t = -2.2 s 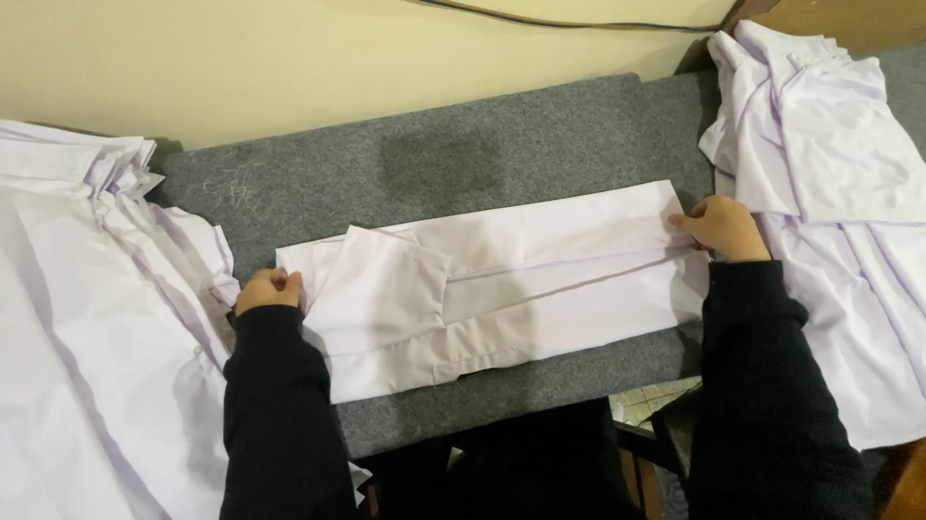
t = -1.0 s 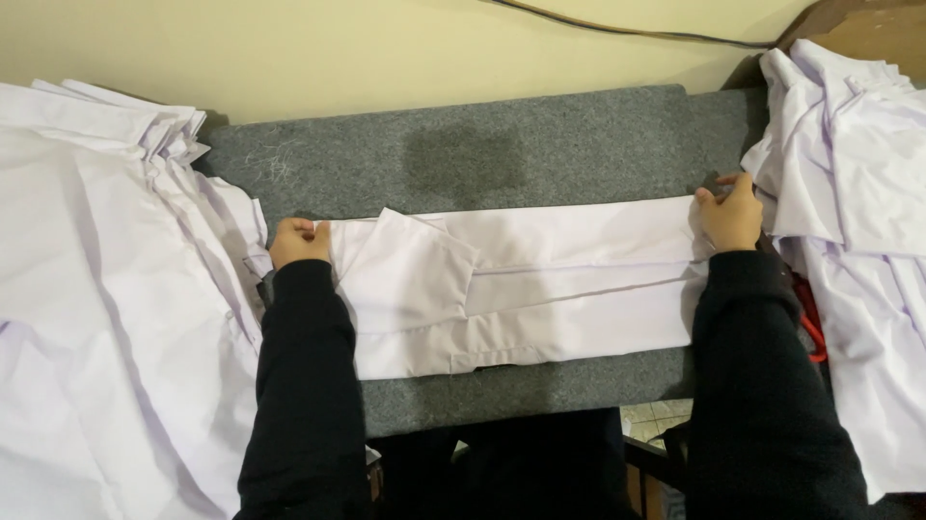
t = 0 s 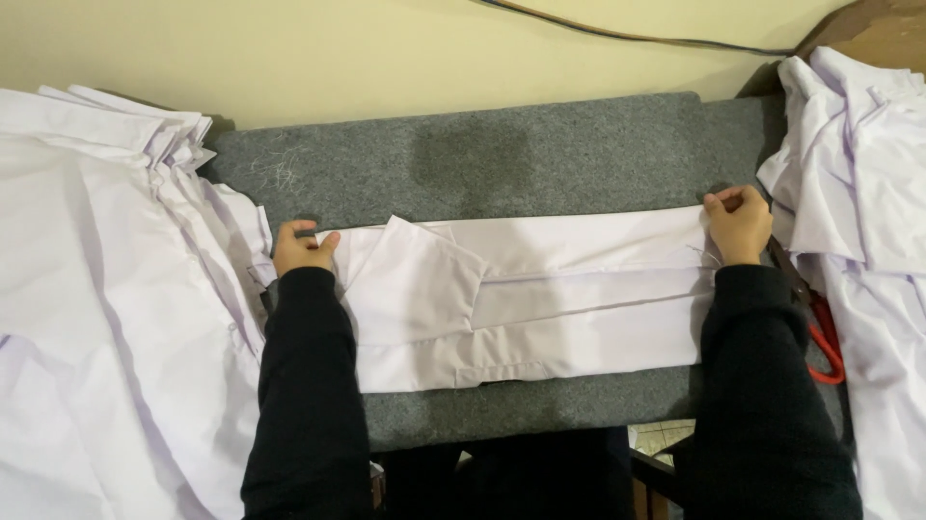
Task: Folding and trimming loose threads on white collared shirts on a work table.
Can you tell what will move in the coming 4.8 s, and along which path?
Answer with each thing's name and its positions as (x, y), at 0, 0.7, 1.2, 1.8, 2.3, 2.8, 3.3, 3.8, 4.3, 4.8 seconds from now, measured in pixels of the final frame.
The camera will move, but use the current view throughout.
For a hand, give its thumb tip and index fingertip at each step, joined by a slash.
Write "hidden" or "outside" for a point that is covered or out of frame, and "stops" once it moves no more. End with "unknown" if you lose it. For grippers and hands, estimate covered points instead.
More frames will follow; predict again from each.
white collared shirt with red tag: (512, 299) (518, 295) (515, 295) (523, 295) (519, 293) (528, 297) (537, 292) (527, 299) stops
left hand: (335, 236)/(312, 229) (325, 232)/(314, 228) (327, 231)/(316, 231) (387, 258)/(366, 228) (389, 259)/(366, 229) (347, 243)/(325, 215) (392, 268)/(376, 243) (443, 375)/(432, 354) (350, 335)/(324, 331) (341, 334)/(323, 338)
right hand: (710, 197)/(719, 201) (708, 193)/(718, 198) (695, 193)/(727, 187) (506, 263)/(516, 221) (660, 232)/(690, 203) (632, 223)/(665, 189) (470, 276)/(485, 251) (474, 397)/(458, 368) (557, 329)/(553, 317) (468, 337)/(476, 331)

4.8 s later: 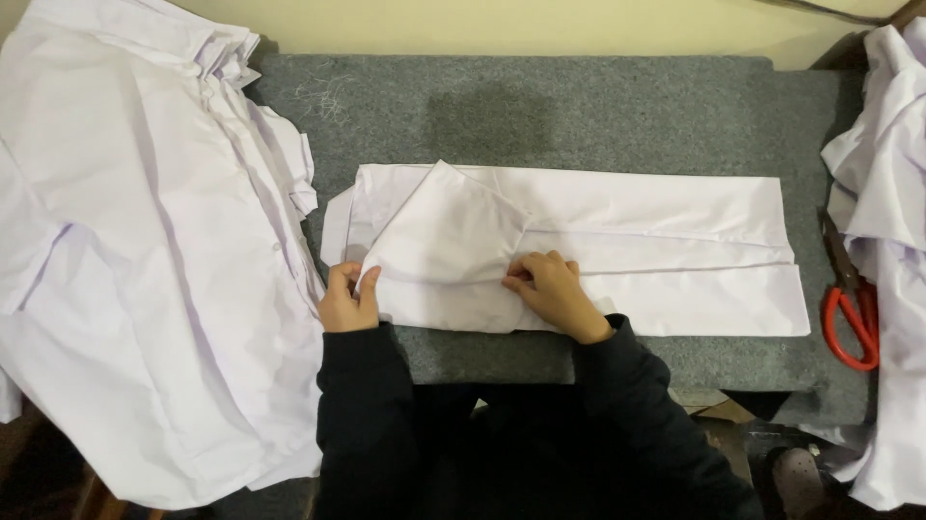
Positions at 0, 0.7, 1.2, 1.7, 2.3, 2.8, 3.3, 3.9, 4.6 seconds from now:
left hand: (378, 268)/(360, 270) (374, 266)/(359, 273) (376, 265)/(364, 266) (362, 260)/(356, 262) (363, 253)/(355, 261) (363, 248)/(354, 258) (527, 308)/(533, 296) (532, 318)/(525, 275) (532, 322)/(528, 277)
right hand: (504, 283)/(512, 279) (516, 280)/(529, 270) (734, 280)/(746, 265) (749, 275)/(778, 272) (755, 268)/(785, 273) (767, 273)/(789, 271) (652, 281)/(670, 253) (542, 325)/(553, 278) (712, 302)/(734, 268)

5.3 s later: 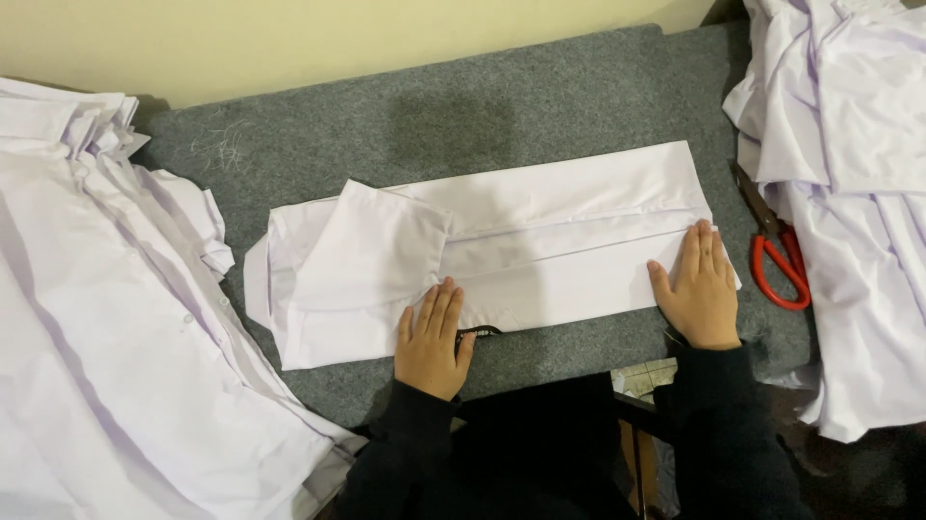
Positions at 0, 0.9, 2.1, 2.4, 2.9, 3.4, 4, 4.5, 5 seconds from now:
left hand: (475, 332)/(461, 290) (319, 336)/(318, 323) (244, 338)/(262, 339) (286, 354)/(285, 363) (303, 338)/(300, 331) (348, 334)/(316, 313) (353, 241)/(331, 219) (344, 241)/(335, 229) (336, 293)/(327, 295)
right hand: (650, 265)/(693, 231) (656, 263)/(699, 227) (653, 263)/(697, 228) (653, 263)/(697, 228) (656, 264)/(699, 229) (655, 263)/(697, 227) (446, 239)/(463, 220) (442, 243)/(447, 237) (443, 307)/(433, 302)

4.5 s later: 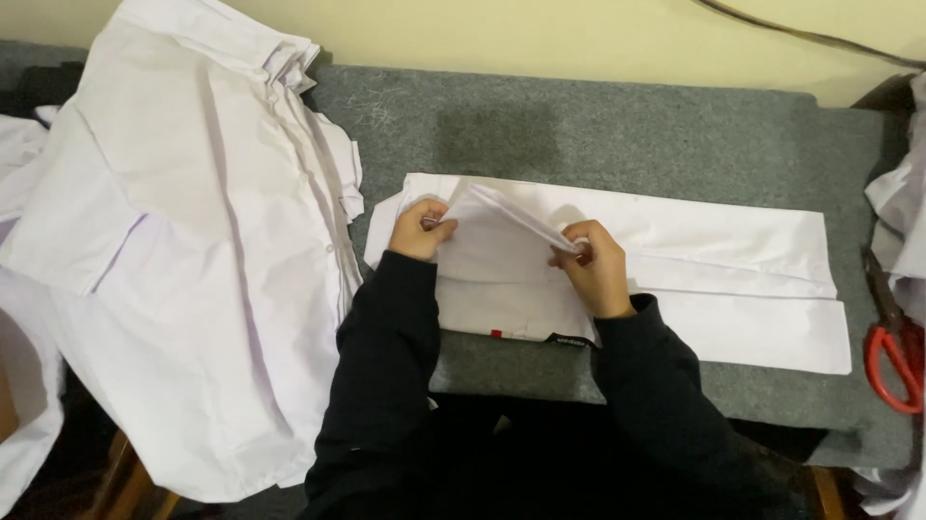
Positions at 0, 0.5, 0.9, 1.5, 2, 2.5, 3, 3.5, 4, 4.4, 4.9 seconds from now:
left hand: (453, 222)/(448, 209) (439, 267)/(426, 267) (436, 257)/(424, 259) (441, 282)/(427, 268) (441, 310)/(419, 271) (355, 173)/(359, 170) (405, 113)/(403, 107) (443, 259)/(423, 267) (439, 263)/(421, 269) (442, 230)/(428, 240) (442, 233)/(424, 226)
right hand: (556, 248)/(565, 243) (540, 307)/(534, 300) (535, 300)/(538, 293) (534, 306)/(532, 295) (535, 305)/(534, 294) (534, 304)/(535, 294) (535, 304)/(536, 293) (536, 306)/(537, 298) (555, 294)/(544, 288) (550, 282)/(545, 267) (559, 275)/(559, 268)

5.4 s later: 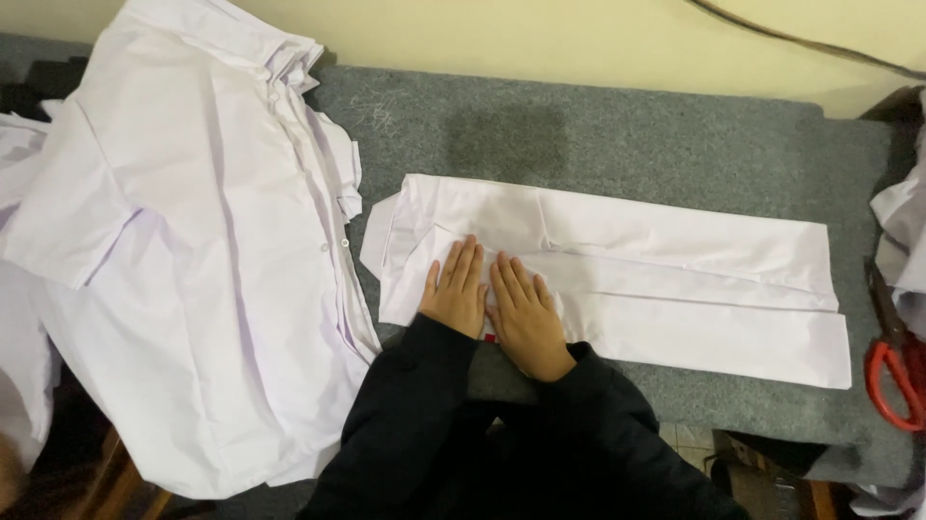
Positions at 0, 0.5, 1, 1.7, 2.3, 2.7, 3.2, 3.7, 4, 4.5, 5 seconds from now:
left hand: (484, 286)/(478, 250) (487, 283)/(458, 235) (482, 281)/(450, 231) (443, 206)/(432, 210) (437, 213)/(429, 213) (476, 214)/(475, 194) (472, 231)/(453, 191) (455, 215)/(442, 178) (398, 175)/(393, 178) (405, 180)/(412, 170) (405, 176)/(411, 172)
right hand: (490, 307)/(493, 269) (488, 311)/(498, 269) (493, 324)/(507, 277) (534, 211)/(543, 212) (540, 216)/(546, 218) (487, 213)/(496, 186) (475, 229)/(496, 195) (468, 231)/(506, 195) stops

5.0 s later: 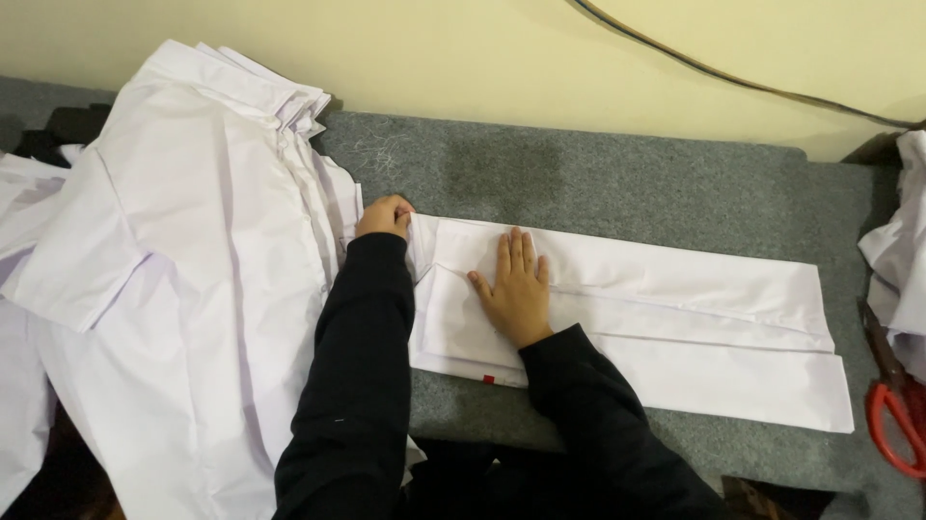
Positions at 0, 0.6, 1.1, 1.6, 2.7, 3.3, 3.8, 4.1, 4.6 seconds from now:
left hand: (407, 216)/(413, 212) (407, 218)/(410, 213) (410, 218)/(414, 211) (404, 210)/(406, 207) (392, 318)/(382, 329) (386, 313)/(377, 325) (387, 314)/(379, 324) (391, 319)/(384, 333) (383, 318)/(379, 330)
right hand: (469, 271)/(505, 238) (470, 270)/(505, 238) (471, 270)/(506, 238) (471, 269)/(505, 237) (405, 212)/(413, 205) (404, 202)/(419, 200) (406, 198)/(422, 198) (403, 205)/(419, 208) (406, 202)/(424, 205)

